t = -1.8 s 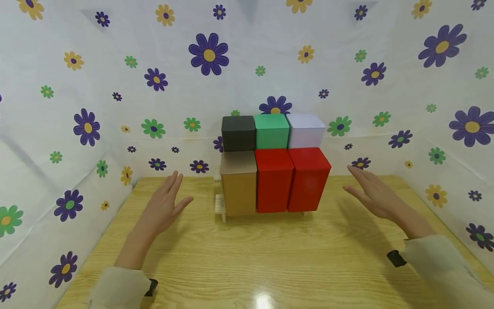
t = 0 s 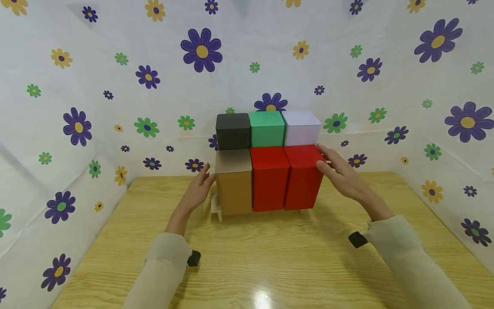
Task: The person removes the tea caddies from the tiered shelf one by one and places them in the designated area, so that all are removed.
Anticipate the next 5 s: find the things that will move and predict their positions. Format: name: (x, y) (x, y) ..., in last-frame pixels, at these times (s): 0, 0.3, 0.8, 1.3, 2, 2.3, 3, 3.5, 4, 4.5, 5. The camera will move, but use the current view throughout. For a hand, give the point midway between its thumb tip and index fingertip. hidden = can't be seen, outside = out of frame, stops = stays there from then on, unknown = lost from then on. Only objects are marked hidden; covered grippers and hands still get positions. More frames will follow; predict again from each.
red tea caddy: (304, 177) (304, 176) (305, 178) (308, 182) (328, 194) (341, 195) (344, 187) (331, 177) (325, 170) (321, 168) (319, 168)
right hand: (315, 154) (313, 152) (315, 158) (319, 166) (344, 175) (359, 178) (360, 169) (348, 160) (341, 153) stops

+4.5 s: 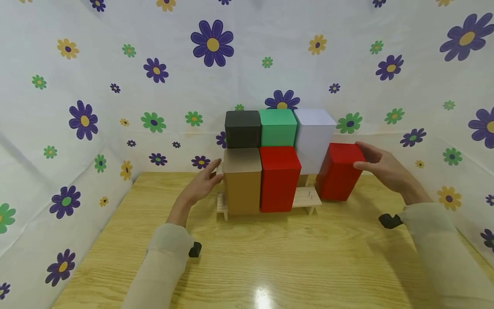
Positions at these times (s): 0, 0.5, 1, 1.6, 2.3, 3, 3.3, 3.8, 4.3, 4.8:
red tea caddy: (279, 179) (279, 179) (279, 179) (279, 179) (279, 179) (279, 179) (279, 179) (282, 183) (288, 189) (293, 193)
right hand: (352, 153) (351, 155) (356, 155) (337, 158) (299, 161) (290, 159) (290, 162) (295, 168) (302, 175) (307, 178)

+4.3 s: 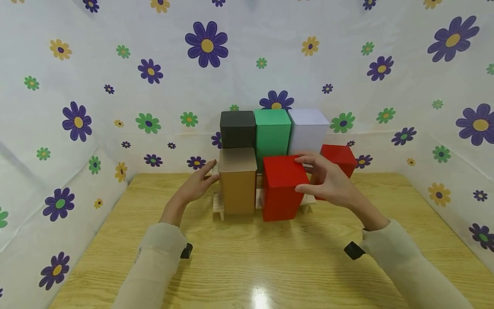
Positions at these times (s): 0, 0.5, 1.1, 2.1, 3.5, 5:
red tea caddy: (283, 188) (288, 192) (317, 200) (374, 206) (372, 179) (362, 176)
right hand: (296, 174) (301, 176) (332, 181) (391, 183) (388, 158) (373, 158)

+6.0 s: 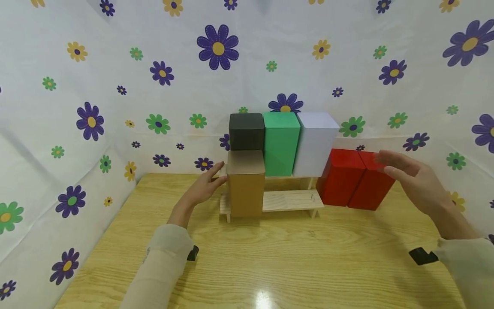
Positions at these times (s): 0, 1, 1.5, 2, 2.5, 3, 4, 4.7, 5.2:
gold tea caddy: (246, 184) (246, 184) (246, 184) (246, 184) (245, 185) (243, 188) (290, 208) (334, 207) (358, 206)
right hand: (377, 161) (307, 178) (278, 171) (264, 162) (257, 167) (256, 175) (303, 188) (352, 188) (379, 186)

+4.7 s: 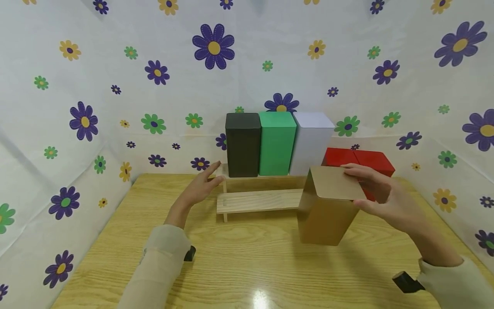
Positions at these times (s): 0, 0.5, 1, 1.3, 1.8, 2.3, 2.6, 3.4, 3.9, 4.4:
gold tea caddy: (330, 205) (353, 204) (373, 203) (379, 203) (375, 204) (363, 204) (357, 203) (344, 200) stops
right hand: (347, 187) (373, 184) (394, 182) (400, 181) (395, 184) (381, 185) (375, 186) (360, 186) stops

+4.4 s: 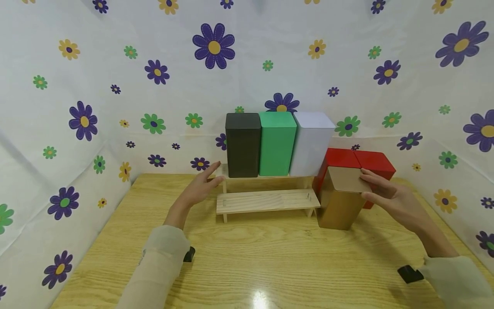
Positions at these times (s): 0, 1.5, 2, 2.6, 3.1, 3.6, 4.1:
pale lavender tea caddy: (311, 143) (311, 143) (311, 143) (311, 144) (313, 145) (317, 142) (327, 131)
right hand: (358, 184) (349, 130) (327, 117) (315, 123) (318, 125) (327, 121) (343, 110)

